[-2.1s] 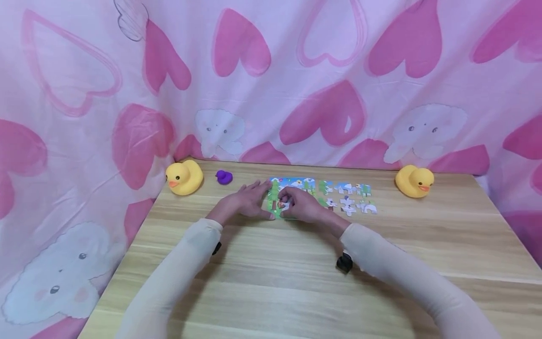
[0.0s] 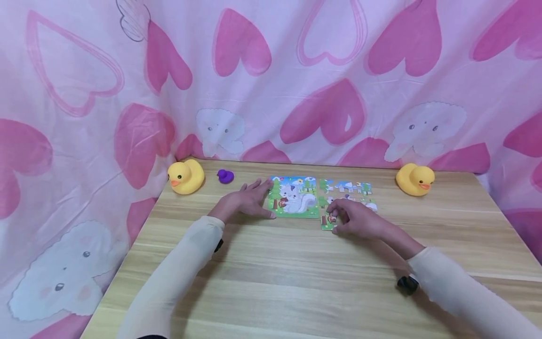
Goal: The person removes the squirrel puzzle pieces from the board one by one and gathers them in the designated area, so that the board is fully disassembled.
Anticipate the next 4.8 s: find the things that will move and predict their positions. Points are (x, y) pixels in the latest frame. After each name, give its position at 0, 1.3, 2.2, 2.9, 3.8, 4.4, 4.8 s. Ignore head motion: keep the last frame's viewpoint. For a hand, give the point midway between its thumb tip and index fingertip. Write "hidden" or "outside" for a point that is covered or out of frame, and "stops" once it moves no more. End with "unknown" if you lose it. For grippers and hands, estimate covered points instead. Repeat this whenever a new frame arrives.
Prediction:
puzzle piece with white squirrel body: (293, 207) (293, 208) (292, 208) (292, 207) (292, 207) (295, 204) (324, 209)
right hand: (333, 224) (294, 211) (294, 208) (293, 209) (293, 209) (295, 206) (325, 210)

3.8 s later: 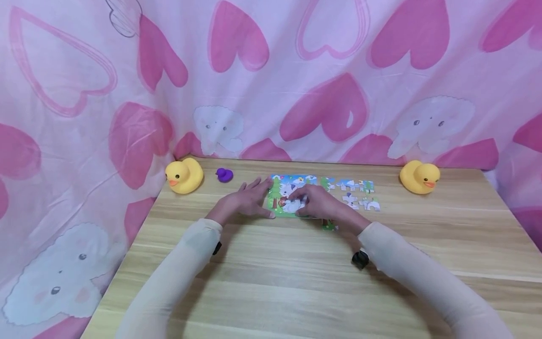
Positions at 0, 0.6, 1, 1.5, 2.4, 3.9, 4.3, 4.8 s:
puzzle piece with white squirrel body: (292, 206) (295, 203) (325, 209) (352, 221) hidden (353, 228) stops
right hand: (293, 208) (295, 205) (326, 210) (355, 222) (332, 219) (308, 208) stops

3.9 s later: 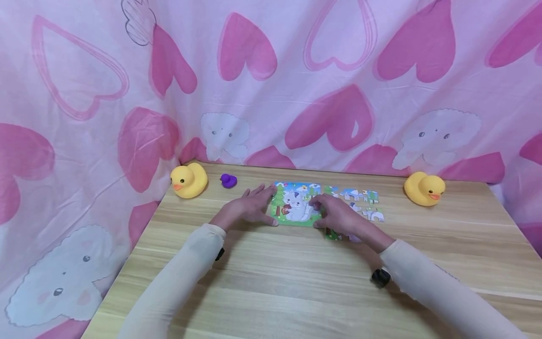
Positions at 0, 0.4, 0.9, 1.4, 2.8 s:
puzzle piece with squirrel tail and grass: (312, 216) (312, 215) (311, 215) (312, 214) (380, 229)
right hand: (312, 215) (312, 216) (313, 215) (312, 215) (382, 229)

